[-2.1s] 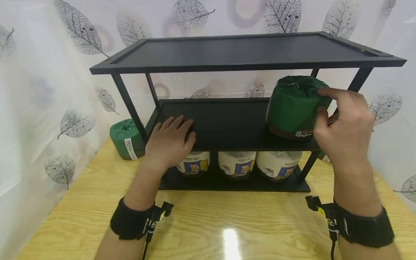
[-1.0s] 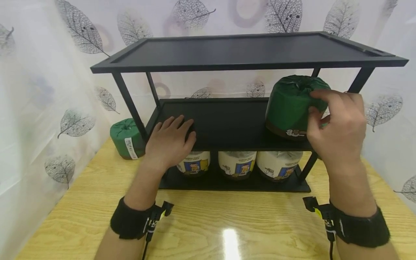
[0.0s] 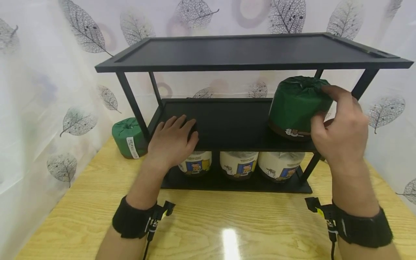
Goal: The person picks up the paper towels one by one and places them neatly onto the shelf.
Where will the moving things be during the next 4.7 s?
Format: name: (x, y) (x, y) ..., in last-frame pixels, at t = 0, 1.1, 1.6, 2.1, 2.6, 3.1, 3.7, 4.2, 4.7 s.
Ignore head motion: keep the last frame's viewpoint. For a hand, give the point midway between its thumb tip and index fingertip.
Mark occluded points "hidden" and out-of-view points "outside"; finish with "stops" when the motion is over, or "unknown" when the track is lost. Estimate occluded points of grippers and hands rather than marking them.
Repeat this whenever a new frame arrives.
right hand: (329, 97) (322, 97) (325, 95) (334, 98) (332, 98) (332, 99) (330, 99) (331, 98) (346, 93)

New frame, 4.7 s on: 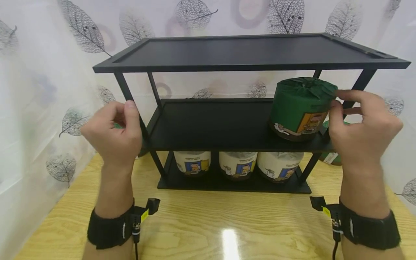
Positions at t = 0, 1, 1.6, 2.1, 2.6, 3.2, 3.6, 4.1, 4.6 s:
green wrapped paper roll: (131, 138) (131, 138) (128, 138) (121, 130) (99, 107) (50, 90) (31, 88) (79, 99) (138, 112)
left hand: (128, 112) (128, 114) (133, 133) (129, 121) (93, 91) (31, 104) (3, 139) unknown
right hand: (344, 93) (358, 91) stops

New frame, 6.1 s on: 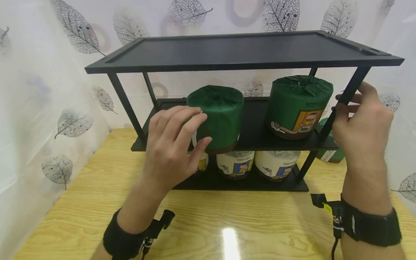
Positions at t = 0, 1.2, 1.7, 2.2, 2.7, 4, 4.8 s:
green wrapped paper roll: (215, 118) (218, 117) (235, 111) (241, 107) stops
left hand: (207, 126) (198, 144) (216, 146) (220, 146) (184, 118) (190, 130) (190, 129)
right hand: (352, 90) (351, 91) (353, 91) (351, 91) (351, 91) (267, 99) (253, 97)

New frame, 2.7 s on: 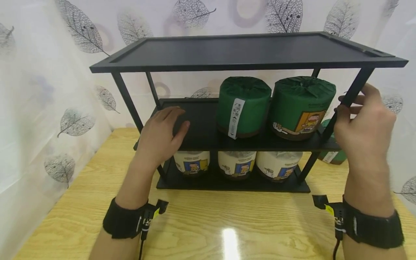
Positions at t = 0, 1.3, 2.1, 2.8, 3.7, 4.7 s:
left hand: (186, 118) (192, 130) stops
right hand: (355, 92) (270, 100) (256, 97) (250, 99) (259, 101) (267, 96)

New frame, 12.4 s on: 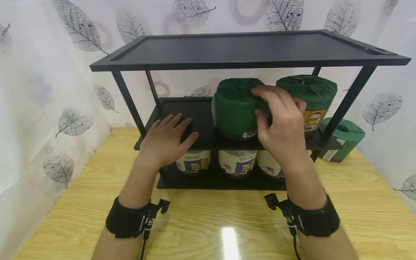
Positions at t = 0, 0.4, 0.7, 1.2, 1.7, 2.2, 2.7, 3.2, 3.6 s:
right hand: (256, 99) (257, 98) (267, 94) (263, 96) (254, 98) (252, 99) (256, 97) (254, 99) (251, 99)

